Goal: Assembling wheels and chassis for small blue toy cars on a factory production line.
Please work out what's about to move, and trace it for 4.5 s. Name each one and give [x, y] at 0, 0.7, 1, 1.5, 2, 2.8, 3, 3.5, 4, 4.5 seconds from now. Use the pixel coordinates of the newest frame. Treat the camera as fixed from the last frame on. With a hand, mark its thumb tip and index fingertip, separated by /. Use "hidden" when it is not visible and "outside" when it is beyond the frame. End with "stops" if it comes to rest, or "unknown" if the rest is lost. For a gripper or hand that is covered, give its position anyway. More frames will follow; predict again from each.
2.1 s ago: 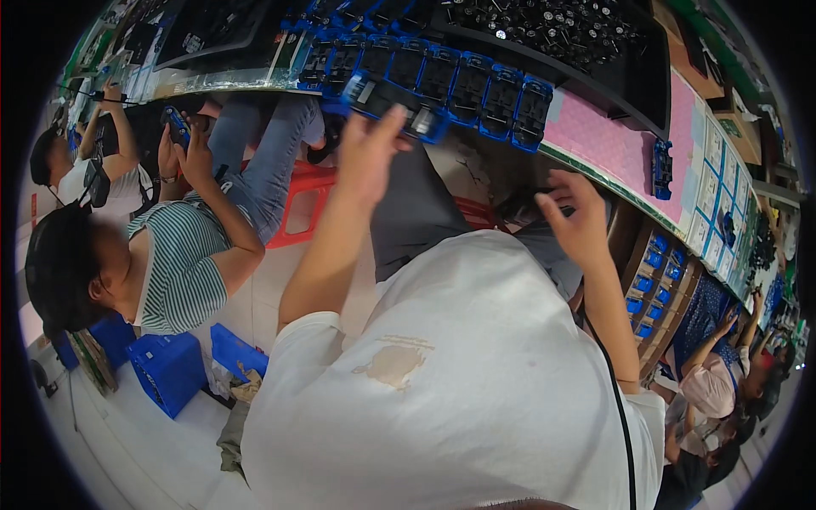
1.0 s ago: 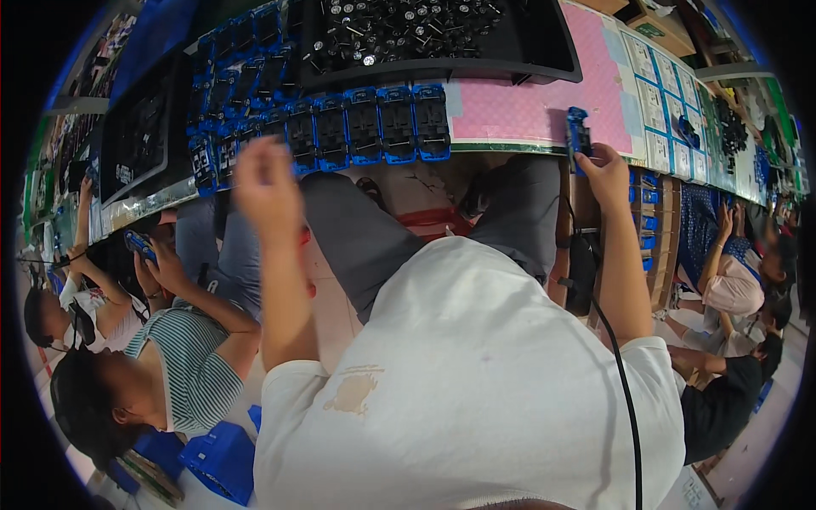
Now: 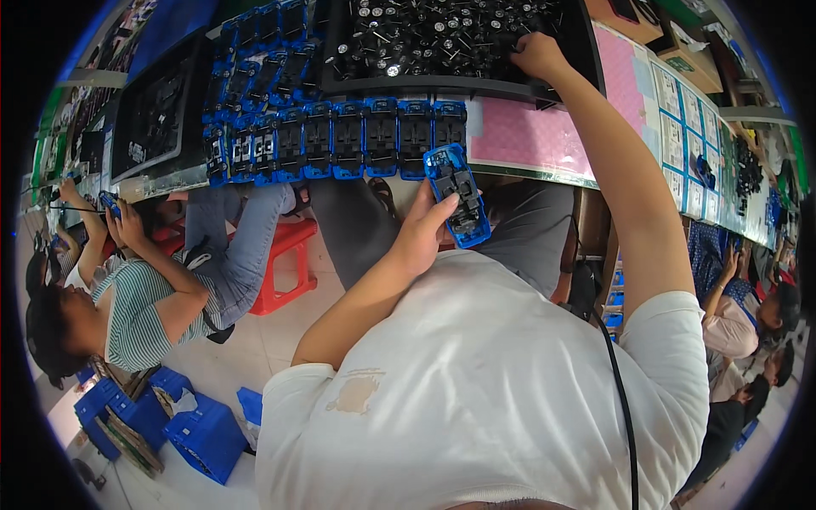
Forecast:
blue toy car: [456, 195] [466, 177] [469, 196] [463, 207] [462, 191] [448, 176] [458, 186] [441, 211] [443, 216] [308, 197]
toy axle with black wheels: [516, 45] [504, 194] [489, 204] [484, 210] [483, 204] hidden hidden hidden hidden hidden
toy axle with black wheels: hidden hidden hidden hidden hidden [467, 144] [450, 162] [434, 179] [436, 180] hidden
left hand: [454, 195]/[460, 172] [464, 174]/[466, 151] [469, 186]/[469, 163] [470, 197]/[465, 171] [470, 192]/[462, 163] [459, 183]/[447, 151] [476, 191]/[460, 152] [457, 210]/[447, 168] [456, 215]/[445, 172] [313, 193]/[309, 170]
right hand: [511, 57]/[521, 46] [521, 194]/[514, 173] [507, 207]/[500, 182] [500, 206]/[506, 197] [497, 202]/[509, 198] [480, 120]/[489, 116] [458, 152]/[472, 149] [449, 171]/[460, 159] [455, 176]/[467, 170] [551, 135]/[556, 137]

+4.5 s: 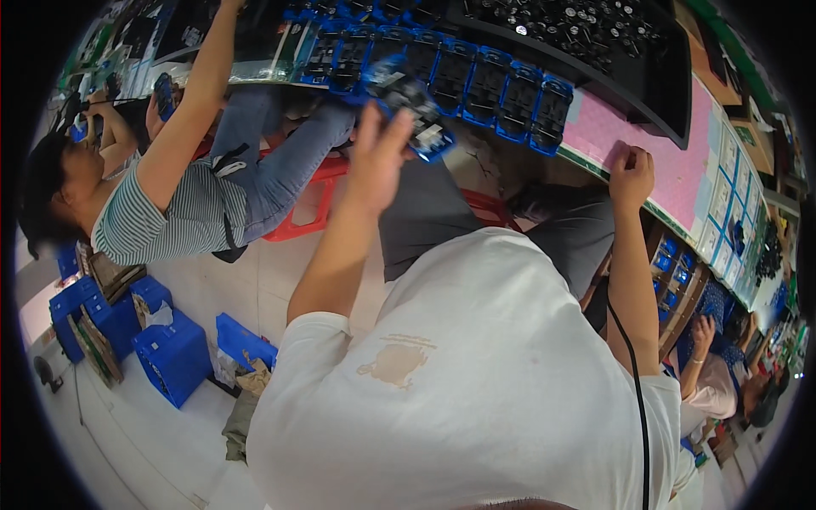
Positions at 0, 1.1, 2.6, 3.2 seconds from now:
blue toy car: [408, 111] [256, 55] [291, 45] [291, 45]
blue toy car: [737, 236] [737, 236] [506, 156] [527, 139]
toy axle with black wheels: hidden hidden [639, 53] [601, 147]
left hand: [404, 113]/[401, 91] [259, 65]/[243, 62] [548, 142]/[550, 129] [574, 135]/[574, 120]
right hand: [627, 149]/[630, 153] [686, 198]/[694, 198] [636, 67]/[634, 41] [592, 171]/[611, 138]

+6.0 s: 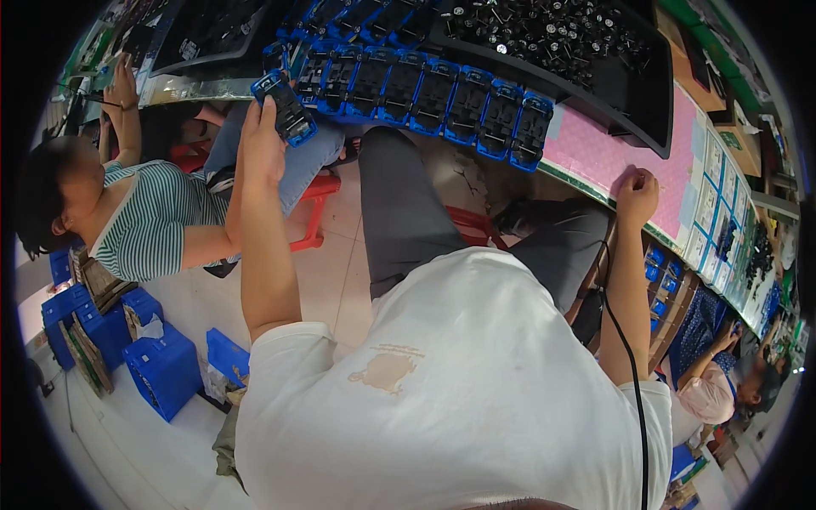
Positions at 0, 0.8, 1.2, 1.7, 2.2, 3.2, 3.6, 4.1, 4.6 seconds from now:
blue toy car: [283, 107] [259, 84] [277, 76] stops
blue toy car: [727, 237] [727, 237] [723, 239] [630, 174] [569, 146] [575, 145] [576, 151] [567, 156] [572, 173]
toy axle with black wheels: hidden [613, 112] [613, 112] [613, 112] [629, 98] hidden hidden hidden hidden
toy axle with black wheels: hidden hidden hidden hidden hidden hidden [622, 104] [624, 103] [554, 154]
left hand: [270, 96]/[282, 88] [254, 66]/[265, 70] [263, 54]/[252, 51] [609, 163]/[606, 142] [555, 144]/[552, 139] [556, 148]/[559, 138] [564, 152]/[562, 149] [562, 164]/[558, 158] [556, 195]/[559, 174]
right hand: [635, 175]/[638, 172] [700, 230]/[710, 234] [711, 240]/[715, 253] [648, 171]/[657, 152] [616, 114]/[628, 96] [611, 113]/[619, 114] [613, 109]/[618, 106] [623, 115]/[622, 99] [541, 183]/[560, 133]

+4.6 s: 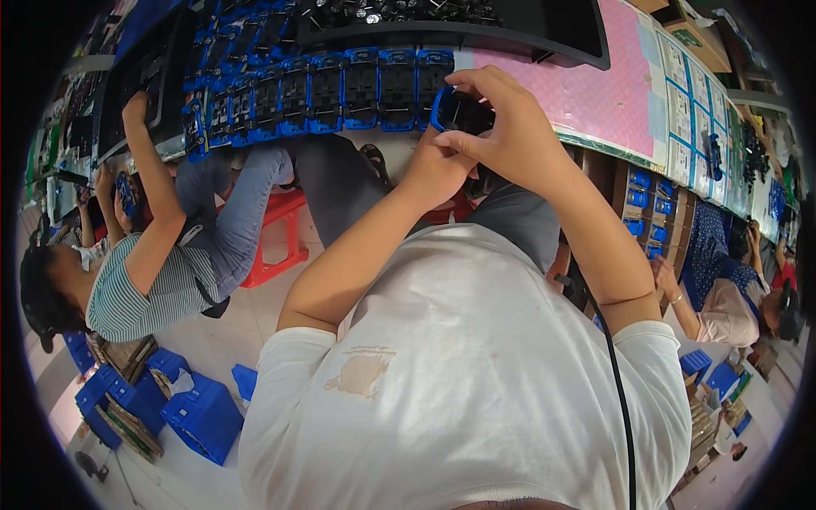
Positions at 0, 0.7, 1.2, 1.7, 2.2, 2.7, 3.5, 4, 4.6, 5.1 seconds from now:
blue toy car: [474, 117] [456, 134] [430, 139] [251, 150] [176, 160] [188, 144] [185, 131] stops
blue toy car: [714, 156] [714, 156] [714, 156] [714, 156] [714, 156] [714, 156] [714, 156] [714, 156] [714, 156] [687, 126]
left hand: [484, 146]/[483, 123] [462, 139]/[465, 132] [434, 144]/[432, 122] [232, 156]/[238, 137] [166, 155]/[174, 150] [178, 135]/[182, 134] [172, 132]/[167, 135] [313, 193]/[303, 188] [308, 187]/[301, 182] [464, 165]/[463, 155]
right hand: [449, 140]/[453, 80] [487, 171]/[498, 121] [477, 176]/[487, 114] [554, 95]/[556, 89] [557, 96]/[559, 91] [559, 99]/[561, 93] [556, 98]/[557, 92] [546, 103]/[547, 95] [667, 131]/[680, 127] [679, 138]/[686, 141]

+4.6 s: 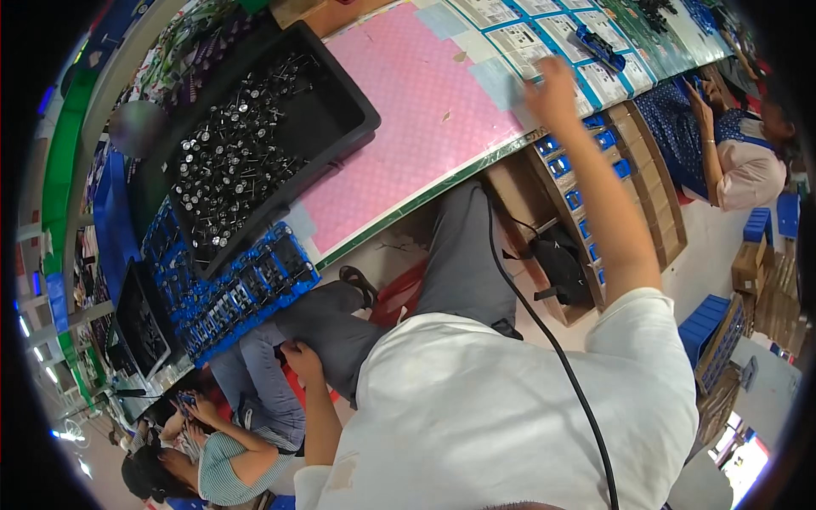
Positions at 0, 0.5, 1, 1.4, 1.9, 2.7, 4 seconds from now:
blue toy car: [599, 48] [545, 51] [303, 280] [307, 313] [302, 297] [298, 300] [300, 305]
toy axle with black wheels: hidden hidden hidden [279, 143] [326, 102] [327, 274] hidden
left hand: [296, 342]/[291, 339] [357, 286]/[355, 277] [306, 278]/[310, 256] [307, 308]/[313, 287] [305, 292]/[310, 276] [299, 296]/[307, 280] [299, 306]/[307, 275]
right hand: [529, 79]/[535, 62] [547, 72]/[560, 65] [308, 173]/[302, 148] [288, 149]/[269, 128] [326, 109]/[323, 93] [322, 279]/[325, 265] [321, 103]/[328, 92]

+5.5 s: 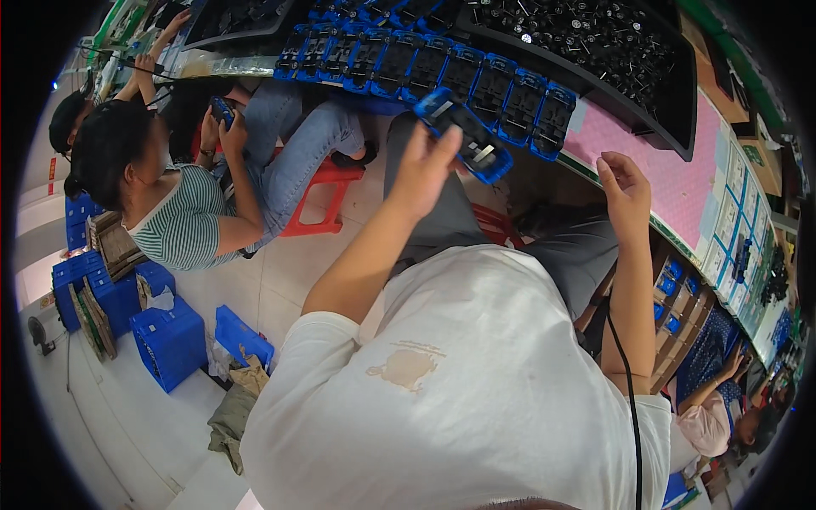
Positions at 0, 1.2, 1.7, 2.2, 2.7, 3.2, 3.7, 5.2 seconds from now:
blue toy car: [463, 135] [518, 153] [599, 152] [582, 138] stops
left hand: [452, 132]/[455, 116] [521, 155]/[517, 132] [461, 144]/[469, 140] [439, 158]/[435, 155] [431, 150]/[430, 145] [425, 153]/[422, 152] [429, 153]/[429, 141] [420, 156]/[415, 153]
right hand: [599, 164]/[602, 157] [539, 205]/[543, 166] [595, 185]/[602, 167] [571, 169]/[578, 158] [599, 252]/[611, 254] [588, 239]/[592, 231] [588, 239]/[592, 225] [598, 238]/[599, 225]

